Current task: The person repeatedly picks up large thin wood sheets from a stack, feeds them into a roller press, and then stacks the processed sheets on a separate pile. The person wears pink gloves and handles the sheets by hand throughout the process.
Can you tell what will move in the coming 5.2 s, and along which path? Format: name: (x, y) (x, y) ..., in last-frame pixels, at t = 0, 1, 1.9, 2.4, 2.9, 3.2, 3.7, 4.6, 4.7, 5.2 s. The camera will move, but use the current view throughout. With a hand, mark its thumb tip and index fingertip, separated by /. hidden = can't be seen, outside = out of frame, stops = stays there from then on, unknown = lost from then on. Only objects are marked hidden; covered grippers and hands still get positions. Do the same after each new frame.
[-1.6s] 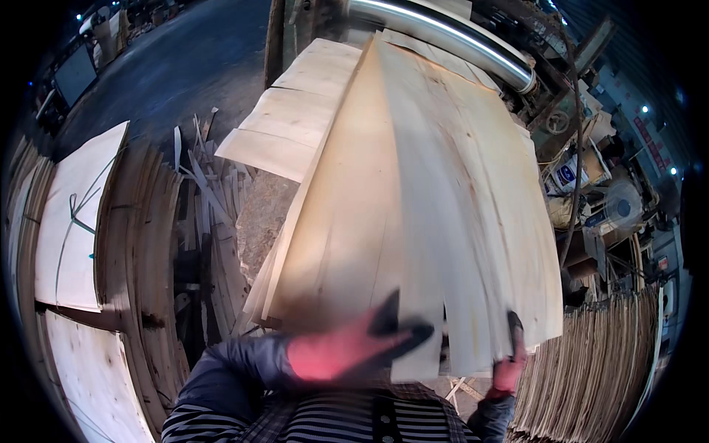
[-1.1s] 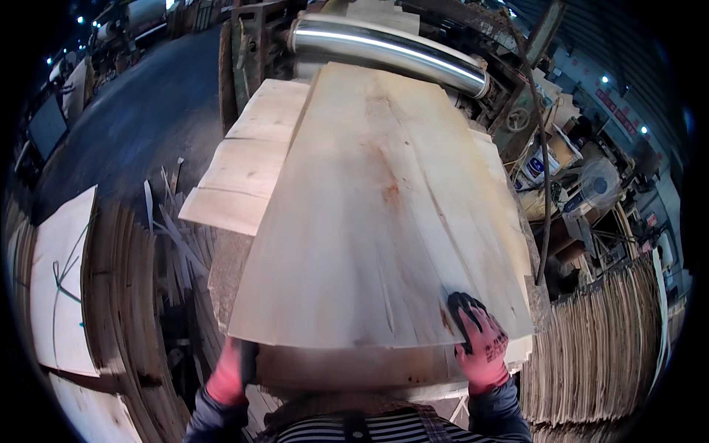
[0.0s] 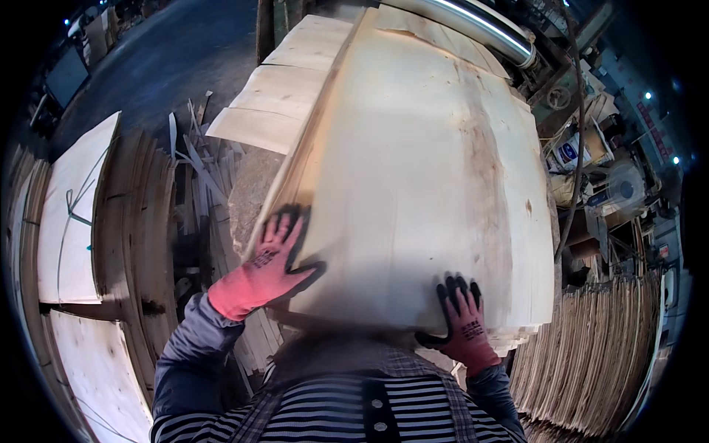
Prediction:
thin wood veneer sheet: (415, 172) (438, 70) hidden hidden hidden hidden hidden hidden hidden hidden
thin wood veneer sheet: hidden (398, 212) (399, 192) (424, 136) (452, 58) (438, 30) (438, 30) hidden hidden hidden
thin wood veneer sheet: hidden hidden hidden (445, 151) (445, 151) (445, 151) (450, 179) (444, 63) (444, 58) (437, 40)
thin wood veneer sheet: hidden hidden hidden hidden hidden hidden (403, 195) (403, 195) (403, 195) (404, 178)
left hand: (312, 274)/(302, 215) (293, 278)/(275, 235) (318, 241)/(316, 190) (298, 286)/(287, 241) (288, 269)/(273, 232) (292, 277)/(279, 248) (371, 285)/(379, 250) (295, 274)/(282, 230) (290, 267)/(283, 226) (275, 238)/(274, 221)
right hand: (423, 337)/(447, 288) (449, 161)/(452, 132) (423, 335)/(449, 291) (512, 289)/(529, 253) (438, 136)/(447, 115) (424, 170)/(435, 140) (458, 337)/(479, 309) (443, 138)/(451, 114) (431, 132)/(442, 109) (422, 343)/(437, 292)

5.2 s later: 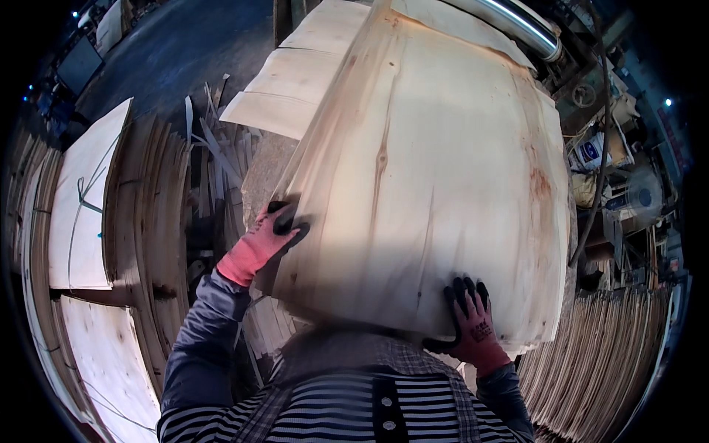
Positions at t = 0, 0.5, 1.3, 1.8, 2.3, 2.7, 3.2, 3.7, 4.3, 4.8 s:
thin wood veneer sheet: (427, 172) (448, 175) (476, 48) (471, 6) hidden hidden hidden hidden hidden hidden
thin wood veneer sheet: hidden hidden (412, 185) (449, 162) (453, 168) (478, 70) (482, 28) (482, 28) hidden hidden
thin wood veneer sheet: hidden hidden hidden hidden hidden (417, 238) (435, 168) (424, 178) (455, 152) (463, 40)
left hand: (289, 227)/(289, 209) (304, 248)/(308, 206) (294, 228)/(300, 221) (337, 243)/(344, 209) (307, 285)/(319, 232) (285, 248)/(263, 203) (288, 221)/(276, 196) (263, 201)/(287, 196) (276, 223)/(280, 202) (269, 236)/(268, 219)
right hand: (432, 343)/(451, 291) (465, 348)/(489, 308) (460, 120)/(472, 104) (436, 351)/(452, 301) (490, 365)/(515, 342) (498, 213)/(511, 178) (457, 150)/(477, 120) (432, 343)/(448, 299) (500, 312)/(525, 280) (481, 155)/(487, 129)

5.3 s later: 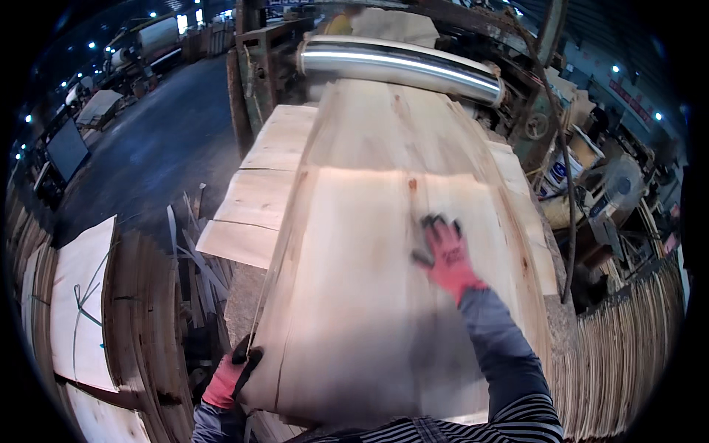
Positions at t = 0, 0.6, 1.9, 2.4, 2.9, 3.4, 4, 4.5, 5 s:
thin wood veneer sheet: (388, 266) (393, 300) (394, 231) (392, 190) (397, 140) (397, 140) hidden hidden hidden
brown-streaked wood veneer sheet: hidden hidden hidden (397, 280) (397, 280) (397, 280) (369, 317) (367, 284) (413, 269)
left hand: (257, 354)/(255, 340) (276, 392)/(288, 355) (272, 338)/(278, 325) (270, 256)/(282, 254) (266, 374)/(250, 338) (277, 378)/(261, 345) (252, 361)/(262, 322) (263, 358)/(276, 334) (322, 371)/(295, 317)
right hand: (420, 261)/(428, 228) (478, 414)/(493, 392) (459, 387)/(470, 370) (470, 313)/(466, 284) (423, 242)/(426, 212) (420, 422)/(432, 383) (454, 420)/(465, 388) (460, 410)/(473, 365) (424, 414)/(439, 372)

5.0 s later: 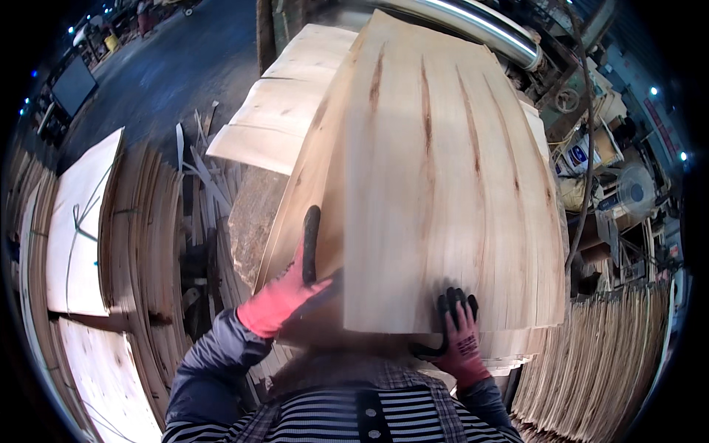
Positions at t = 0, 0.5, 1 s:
brown-streaked wood veneer sheet: (449, 177) (447, 94) (454, 51)
left hand: (329, 283)/(310, 218) (315, 274)/(299, 239) (316, 263)/(312, 240)
right hand: (422, 351)/(445, 306) (444, 191)/(454, 159) (424, 262)/(444, 217)

